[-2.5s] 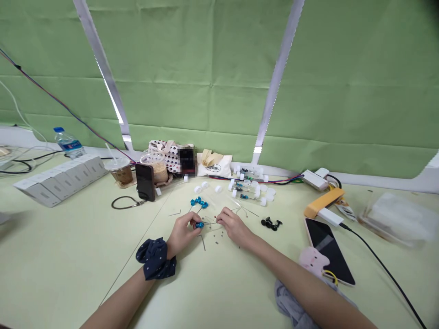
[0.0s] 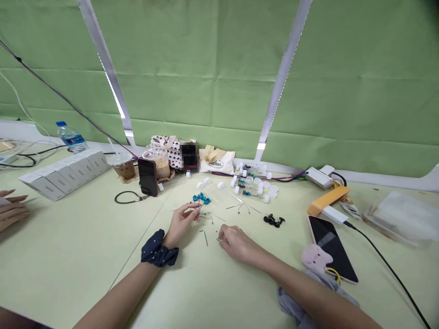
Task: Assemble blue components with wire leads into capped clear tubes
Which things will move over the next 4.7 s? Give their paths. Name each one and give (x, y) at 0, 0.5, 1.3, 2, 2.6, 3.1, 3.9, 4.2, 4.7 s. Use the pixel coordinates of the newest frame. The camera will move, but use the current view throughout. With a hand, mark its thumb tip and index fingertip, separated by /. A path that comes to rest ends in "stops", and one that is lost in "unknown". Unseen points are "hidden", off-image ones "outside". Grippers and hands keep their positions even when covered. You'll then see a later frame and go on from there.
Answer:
blue metal component with wire lead: (196, 213) (197, 212) (200, 212) (209, 221) (211, 223) (212, 225) (213, 226) (214, 227) (211, 224)
left hand: (200, 210)/(202, 206) (200, 210)/(202, 207) (202, 212)/(203, 208) (207, 223)/(213, 215) (209, 226)/(214, 220) (212, 230)/(213, 224) (213, 232)/(214, 226) (215, 232)/(215, 227) (211, 227)/(213, 221)
right hand: (224, 243)/(220, 240) (226, 242)/(220, 240) (226, 239)/(219, 239) (221, 223)/(213, 221) (221, 224)/(213, 223) (222, 219)/(219, 224) (222, 218)/(222, 227) (221, 218)/(221, 228) (220, 219)/(217, 218)

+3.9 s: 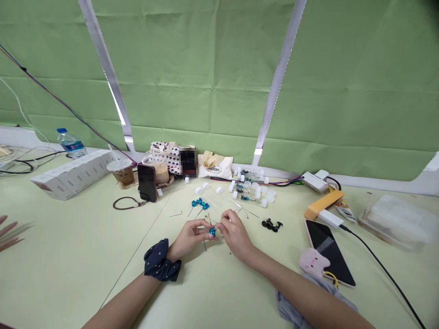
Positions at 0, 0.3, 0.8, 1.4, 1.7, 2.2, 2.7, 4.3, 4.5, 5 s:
blue metal component with wire lead: (212, 231) (213, 232) (210, 229) (212, 231) (212, 231) (211, 229) (211, 231) (209, 228) (209, 226) (201, 215)
left hand: (213, 237)/(213, 231) (214, 237)/(214, 232) (210, 232)/(212, 226) (212, 236)/(215, 230) (212, 235)/(214, 231) (211, 233)/(214, 228) (211, 235)/(216, 230) (211, 231)/(216, 226) (210, 229)/(214, 223) (201, 217)/(203, 212)
right hand: (221, 223)/(220, 232) (220, 222)/(220, 233) (219, 224)/(216, 223) (221, 223)/(220, 229) (220, 223)/(220, 230) (221, 223)/(219, 226) (221, 222)/(220, 230) (222, 223)/(221, 230) (222, 221)/(221, 227) (232, 225)/(232, 226)

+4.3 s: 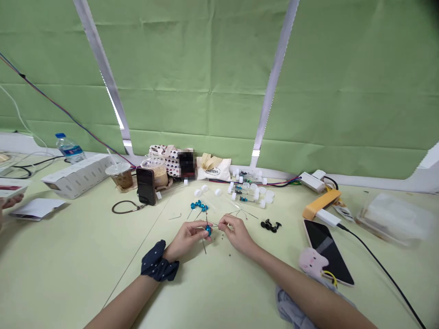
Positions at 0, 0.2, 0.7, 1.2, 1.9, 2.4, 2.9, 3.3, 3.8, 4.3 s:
blue metal component with wire lead: (208, 230) (208, 228) (199, 217) (199, 218) (214, 219) (214, 223) (210, 223) (212, 229) (214, 229) (213, 225)
left hand: (209, 233)/(215, 228) (209, 231)/(212, 225) (200, 219)/(202, 215) (199, 220)/(201, 214) (213, 222)/(215, 215) (213, 227)/(214, 220) (208, 227)/(209, 221) (211, 233)/(212, 225) (214, 234)/(214, 226) (212, 231)/(213, 224)
right hand: (220, 224)/(220, 231) (221, 223)/(220, 229) (231, 227)/(231, 227) unknown

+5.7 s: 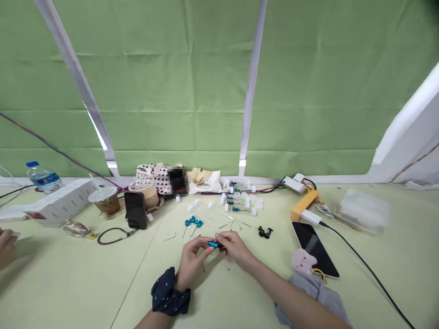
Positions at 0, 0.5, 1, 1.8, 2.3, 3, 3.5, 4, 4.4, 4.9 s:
small black knob fitting: (221, 247) (218, 244) (218, 241) (218, 238) (219, 242) (216, 242) (219, 243) (223, 249) (219, 244) (217, 243)
right hand: (217, 233)/(217, 245) (219, 240)/(215, 237) (222, 240)/(220, 240) (220, 243)/(218, 232) (220, 235)/(219, 237) (218, 242)/(217, 245) (218, 247)/(216, 233) (221, 238)/(218, 236) (219, 241)/(215, 237) (219, 242)/(215, 237)

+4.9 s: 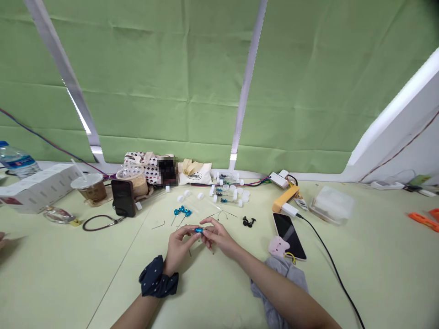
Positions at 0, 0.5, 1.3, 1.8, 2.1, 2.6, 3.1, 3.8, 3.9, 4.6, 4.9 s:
right hand: (205, 230)/(202, 226) (205, 231)/(203, 226) (206, 226)/(203, 235) (205, 230)/(203, 225) (206, 224)/(205, 233) (206, 226)/(204, 230) (206, 226)/(204, 238) (204, 230)/(204, 238) (205, 230)/(204, 238) (204, 233)/(199, 236) (203, 233)/(200, 238)

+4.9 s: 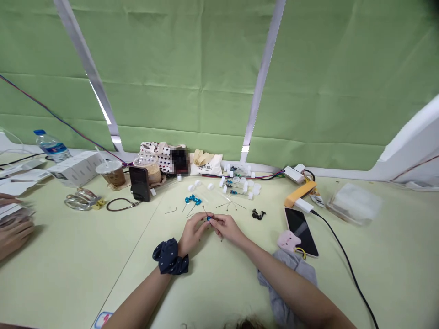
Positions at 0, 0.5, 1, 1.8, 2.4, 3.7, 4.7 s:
blue metal component with wire lead: (209, 218) (206, 217) (210, 221) (216, 202) (207, 209) (204, 216) (186, 217)
small black knob fitting: hidden hidden (206, 223) (219, 204) (212, 211) hidden hidden
clear plastic tube: (201, 190) (201, 190) (201, 190) (207, 192) (205, 215) (204, 226) (189, 223)
left hand: (209, 222)/(213, 216) (209, 220)/(210, 214) (213, 225)/(216, 218) (207, 203)/(212, 196) (204, 212)/(207, 205) (206, 222)/(208, 215) (193, 214)/(194, 207)
right hand: (212, 220)/(209, 224) (216, 216)/(214, 207) (223, 208)/(220, 219) (231, 205)/(224, 210) (224, 210)/(217, 217) (222, 211)/(219, 215) (199, 243)/(195, 237)

